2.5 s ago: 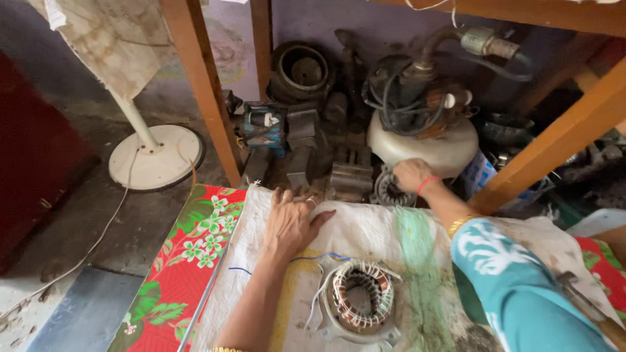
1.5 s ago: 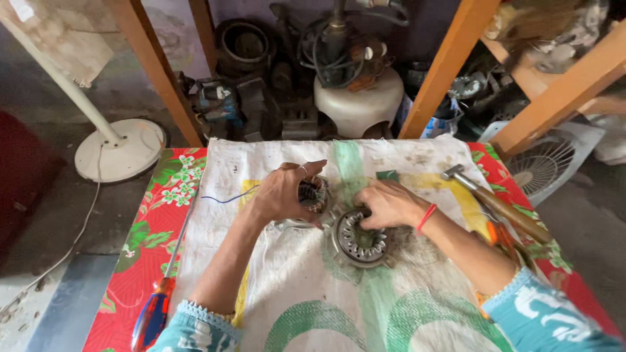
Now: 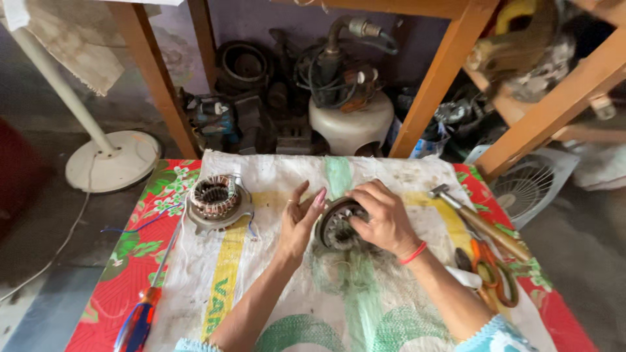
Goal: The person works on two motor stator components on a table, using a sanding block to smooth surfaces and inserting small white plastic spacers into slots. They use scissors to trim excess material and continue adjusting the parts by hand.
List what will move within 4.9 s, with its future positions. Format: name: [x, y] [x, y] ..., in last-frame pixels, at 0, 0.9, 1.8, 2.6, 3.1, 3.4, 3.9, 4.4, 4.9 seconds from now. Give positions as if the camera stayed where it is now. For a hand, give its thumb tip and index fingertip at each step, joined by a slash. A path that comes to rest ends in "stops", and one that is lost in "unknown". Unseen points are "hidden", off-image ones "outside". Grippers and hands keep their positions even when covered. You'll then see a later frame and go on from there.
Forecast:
bare slotted metal stator: [341, 224] [326, 221] [319, 219] [320, 222] [321, 224] [323, 222] [321, 220] [327, 217] [326, 223]
small white plastic slot spacer: hidden hidden hidden hidden [335, 206] [375, 219] hidden hidden hidden
left hand: [322, 198]/[310, 179] [313, 200]/[328, 191] [294, 194]/[311, 192] [302, 193]/[321, 191] [301, 192]/[322, 193] [298, 191]/[319, 194] [295, 191]/[315, 190] [312, 193]/[327, 188] [309, 195]/[330, 196]
right hand: [353, 219]/[352, 199] [341, 210]/[344, 203] [334, 211]/[338, 214] [327, 212]/[334, 197] [337, 205]/[340, 203] [376, 211]/[375, 212] [342, 217]/[348, 211] [343, 214]/[353, 214] [341, 218]/[347, 213]

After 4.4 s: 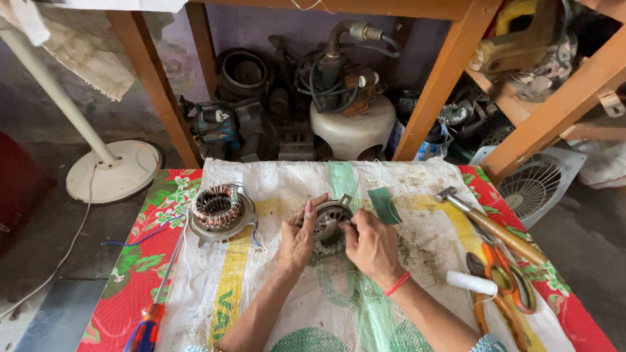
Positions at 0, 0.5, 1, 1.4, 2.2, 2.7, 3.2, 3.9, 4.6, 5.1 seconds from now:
left hand: [312, 202]/[327, 197] [309, 204]/[331, 205] [308, 208]/[316, 201] [309, 210]/[317, 200] [322, 215]/[325, 204] [323, 213]/[328, 203] [326, 215]/[330, 203] [337, 225]/[325, 191] [342, 233]/[319, 182] [333, 226]/[333, 189]
right hand: [344, 224]/[355, 223] [343, 227]/[349, 222] [371, 231]/[381, 232] [364, 228]/[365, 226] [338, 229]/[343, 233] [365, 245]/[378, 239] [334, 233]/[341, 237] [375, 247]/[374, 237] [342, 242]/[346, 247] [344, 249]/[349, 247]

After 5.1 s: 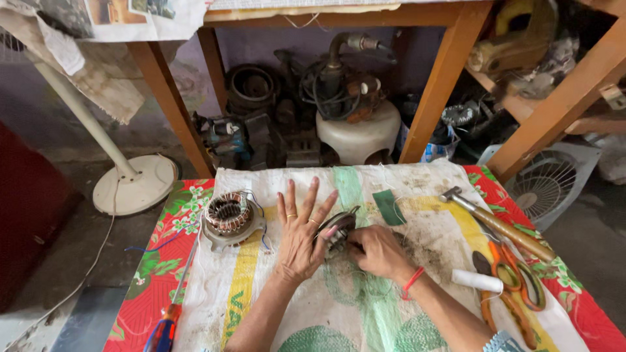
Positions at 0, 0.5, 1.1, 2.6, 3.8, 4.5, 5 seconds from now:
bare slotted metal stator: [337, 230] [336, 230] [336, 230] [335, 229] [335, 229] [326, 233] [323, 223]
left hand: [335, 227]/[334, 192] [335, 227]/[339, 201] [336, 226]/[338, 202] [334, 223]/[336, 201] [338, 227]/[337, 206] [348, 215]/[327, 214] [315, 214]/[317, 223]
right hand: [349, 250]/[354, 248] [377, 241]/[374, 237] [341, 250]/[343, 252] [348, 254]/[340, 253] [347, 244]/[352, 244] [348, 234]/[353, 236] [354, 231]/[352, 226]

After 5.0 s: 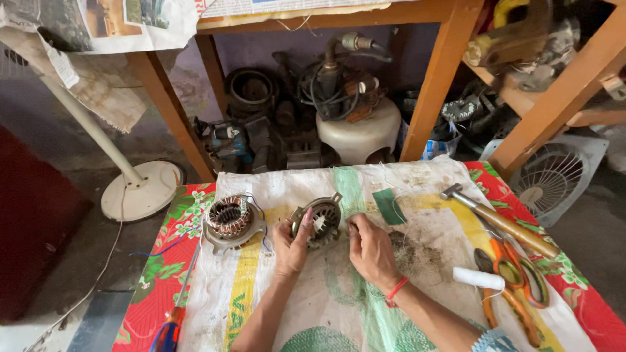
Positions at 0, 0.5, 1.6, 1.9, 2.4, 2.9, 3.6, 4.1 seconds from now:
right hand: [350, 228]/[348, 223] [341, 241]/[338, 233] [342, 236]/[338, 230] [342, 242]/[338, 229] [363, 228]/[361, 224] [337, 240]/[331, 234] [365, 231]/[368, 229] [328, 240]/[327, 234]

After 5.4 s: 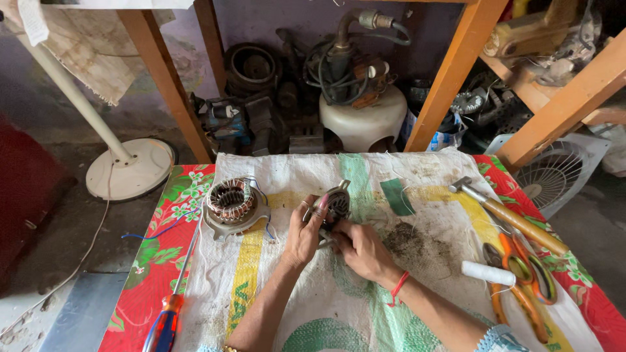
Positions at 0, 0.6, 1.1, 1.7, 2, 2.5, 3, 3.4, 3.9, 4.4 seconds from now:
bare slotted metal stator: [333, 210] [333, 213] [332, 211] [330, 212] [331, 213] [332, 209] [335, 213] [327, 212] [331, 216] [340, 221]
left hand: [325, 204]/[328, 197] [327, 204]/[328, 199] [329, 206]/[332, 204] [326, 204]/[327, 197] [329, 205]/[332, 203] [329, 206]/[331, 206] [332, 209]/[330, 207] [322, 204]/[319, 192] [329, 210]/[329, 202] [293, 218]/[276, 187]
right hand: [337, 237]/[334, 237] [353, 238]/[354, 241] [334, 235]/[331, 240] [359, 242]/[365, 249] [362, 234]/[364, 232] [334, 234]/[332, 242] [339, 243]/[338, 249] [380, 223]/[383, 220] [367, 225]/[363, 198] [360, 220]/[352, 195]

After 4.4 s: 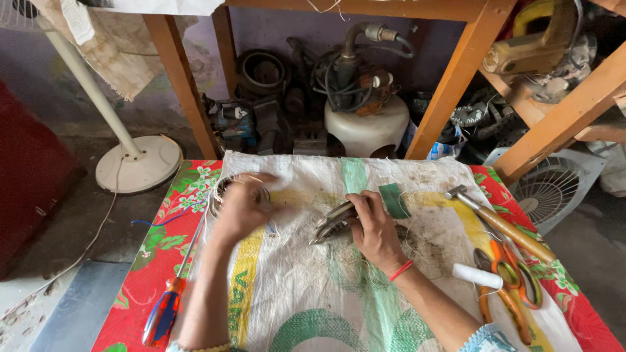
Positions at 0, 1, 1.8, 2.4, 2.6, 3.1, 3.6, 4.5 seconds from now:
stator with copper windings: [238, 198] [272, 188] [304, 195] stops
bare slotted metal stator: [337, 220] [361, 202] [328, 223] [317, 220] [319, 220] [328, 215] stops
left hand: [293, 214]/[278, 184] [289, 186]/[225, 138] [318, 199]/[271, 155] [281, 188]/[273, 179] [282, 189]/[276, 182] [286, 188]/[280, 185] [286, 191]/[281, 188] [374, 255]/[376, 236]
right hand: [356, 220]/[350, 195] [372, 200]/[382, 183] [340, 222]/[343, 198] [323, 212]/[321, 188] [330, 217]/[328, 195] [335, 209]/[335, 186] [332, 212]/[329, 186] [424, 198]/[425, 195]

